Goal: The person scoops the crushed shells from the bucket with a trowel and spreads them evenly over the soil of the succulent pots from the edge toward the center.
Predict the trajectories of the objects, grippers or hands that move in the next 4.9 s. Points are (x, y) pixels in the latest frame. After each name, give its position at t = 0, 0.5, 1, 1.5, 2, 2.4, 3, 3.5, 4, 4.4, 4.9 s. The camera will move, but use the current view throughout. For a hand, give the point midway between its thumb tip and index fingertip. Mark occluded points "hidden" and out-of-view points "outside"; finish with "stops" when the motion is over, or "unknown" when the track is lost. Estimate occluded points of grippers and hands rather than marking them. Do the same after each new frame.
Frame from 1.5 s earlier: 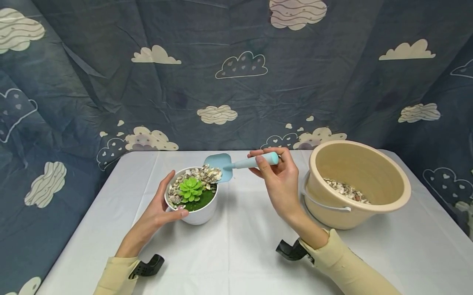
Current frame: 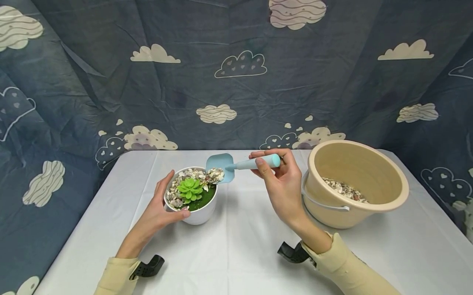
light blue trowel: (240, 165) (241, 164) (240, 165) (239, 164) (239, 166) (238, 166) (234, 164) (236, 163) (237, 164) (243, 160) (256, 156)
right hand: (267, 157) (266, 158) (265, 159) (263, 159) (262, 164) (262, 165) (260, 167) (262, 166) (264, 166) (273, 158) (290, 153)

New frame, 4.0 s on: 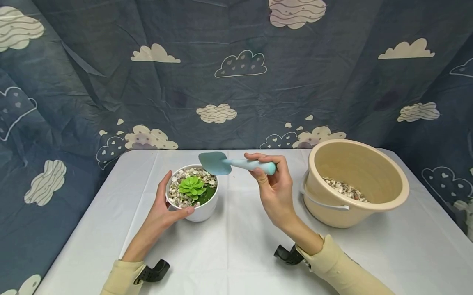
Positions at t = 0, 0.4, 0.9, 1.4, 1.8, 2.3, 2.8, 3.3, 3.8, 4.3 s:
light blue trowel: (236, 163) (243, 160) (256, 155) (279, 154) (296, 154) (319, 152) (342, 152) (368, 152) (391, 149) (371, 154)
left hand: (189, 188) (188, 188) (179, 195) (178, 213) (190, 233) (224, 233) (255, 218) (265, 205) (278, 191) (303, 180)
right hand: (263, 165) (273, 158) (290, 153) (317, 149) (337, 147) (368, 148) (393, 148) (424, 143) (449, 137) (410, 136)

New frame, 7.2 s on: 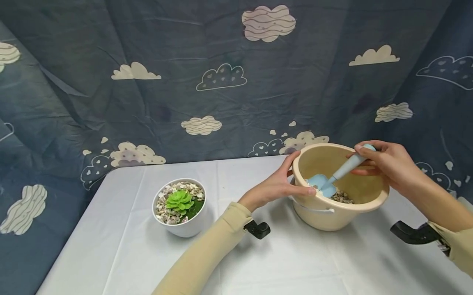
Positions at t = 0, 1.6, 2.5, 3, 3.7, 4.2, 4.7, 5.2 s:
light blue trowel: (338, 175) (360, 165) (338, 163) (319, 163) (291, 166) (277, 169) (263, 173) (248, 179)
left hand: (312, 169) (310, 169) (289, 179) (275, 194) (247, 221) (217, 236) (182, 241) (167, 218)
right hand: (358, 150) (408, 154) (384, 150) (362, 149) (330, 150) (314, 153) (300, 156) (285, 162)

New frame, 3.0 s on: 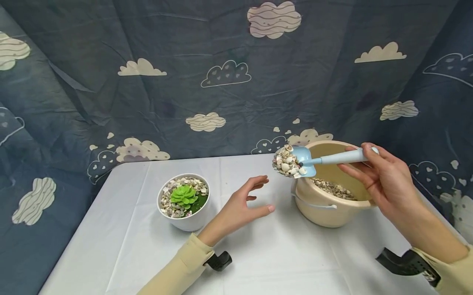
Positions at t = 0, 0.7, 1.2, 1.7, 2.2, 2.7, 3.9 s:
light blue trowel: (323, 160) (294, 163) (280, 166) (267, 170) (251, 176) (240, 179) (236, 173)
left hand: (278, 190) (250, 217) (221, 230) (186, 235) (171, 212) (180, 201) (182, 195)
right hand: (366, 147) (333, 147) (318, 150) (303, 153) (288, 159) (277, 164) (266, 160)

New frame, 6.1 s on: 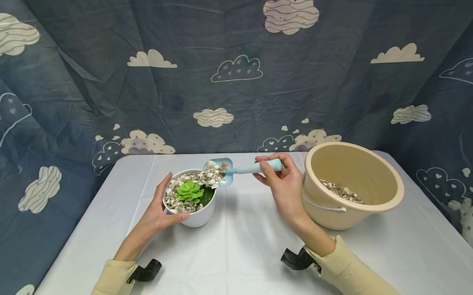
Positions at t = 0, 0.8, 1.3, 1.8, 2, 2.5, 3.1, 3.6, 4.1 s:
right hand: (270, 162) (269, 162) (268, 161) (266, 163) (267, 164) (266, 163) (265, 163) (262, 163) (258, 163)

